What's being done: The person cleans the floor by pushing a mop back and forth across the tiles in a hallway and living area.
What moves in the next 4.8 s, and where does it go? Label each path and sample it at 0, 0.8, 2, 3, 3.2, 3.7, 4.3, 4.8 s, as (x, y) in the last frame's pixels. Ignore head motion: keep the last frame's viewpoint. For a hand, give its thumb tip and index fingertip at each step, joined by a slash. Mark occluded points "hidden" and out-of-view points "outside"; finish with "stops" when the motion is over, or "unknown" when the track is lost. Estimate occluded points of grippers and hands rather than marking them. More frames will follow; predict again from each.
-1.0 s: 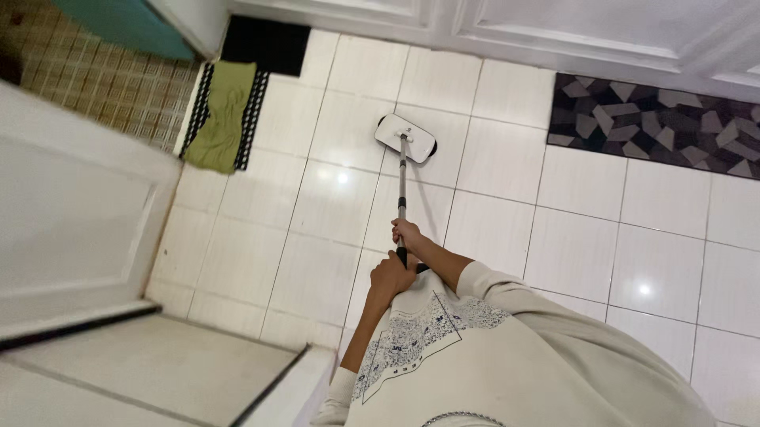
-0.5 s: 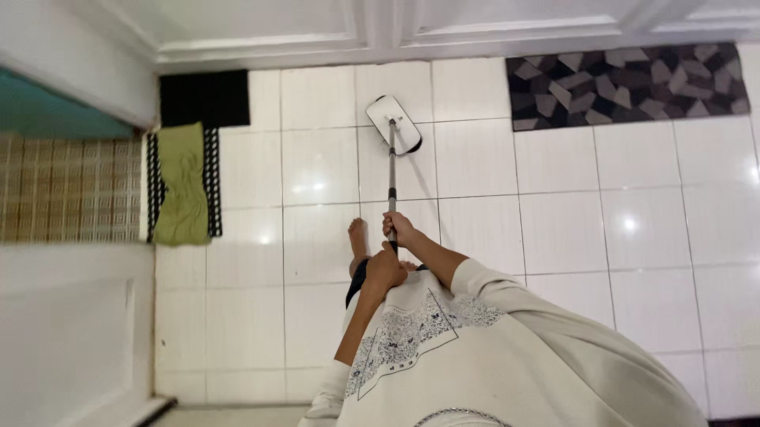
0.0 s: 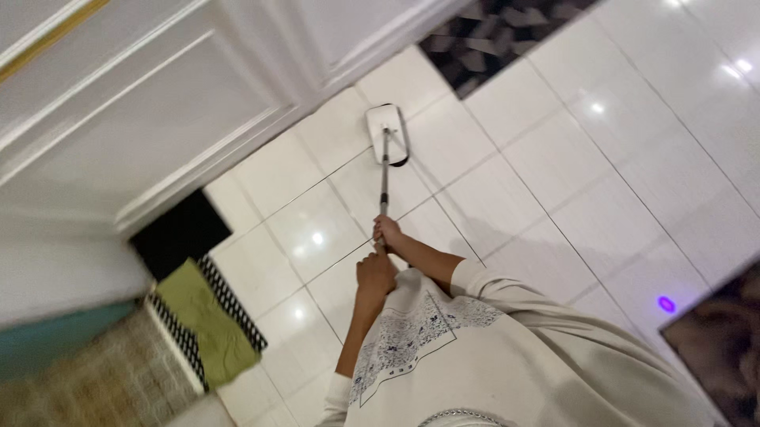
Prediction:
white flat mop with metal handle: (385, 181) (493, 144) (663, 65) outside outside outside outside outside
left hand: (389, 277)/(373, 244) (440, 225)/(438, 194) (596, 119)/(619, 93) outside outside outside outside outside
right hand: (372, 216)/(381, 222) (458, 178)/(483, 177) (608, 88)/(604, 92) (758, 25)/(758, 28) outside outside outside outside

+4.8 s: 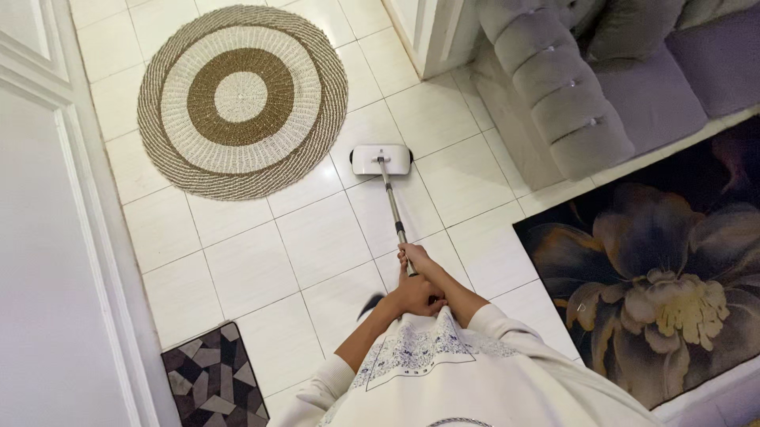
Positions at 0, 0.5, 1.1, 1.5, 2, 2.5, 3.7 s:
white flat mop with metal handle: (393, 204) (390, 141) (367, 93) (367, 105) (366, 103) (368, 102) (394, 58)
left hand: (437, 305)/(436, 304) (432, 222)/(427, 222) (400, 152)/(403, 154) (344, 137)/(346, 132) (338, 181)/(341, 190) (350, 184)/(348, 194) (385, 124)/(368, 133)
right hand: (396, 243)/(398, 248) (393, 178)/(394, 184) (372, 139)/(374, 144) (372, 131)/(374, 134) (372, 136)/(373, 139) (378, 138)/(379, 142) (412, 94)/(413, 97)

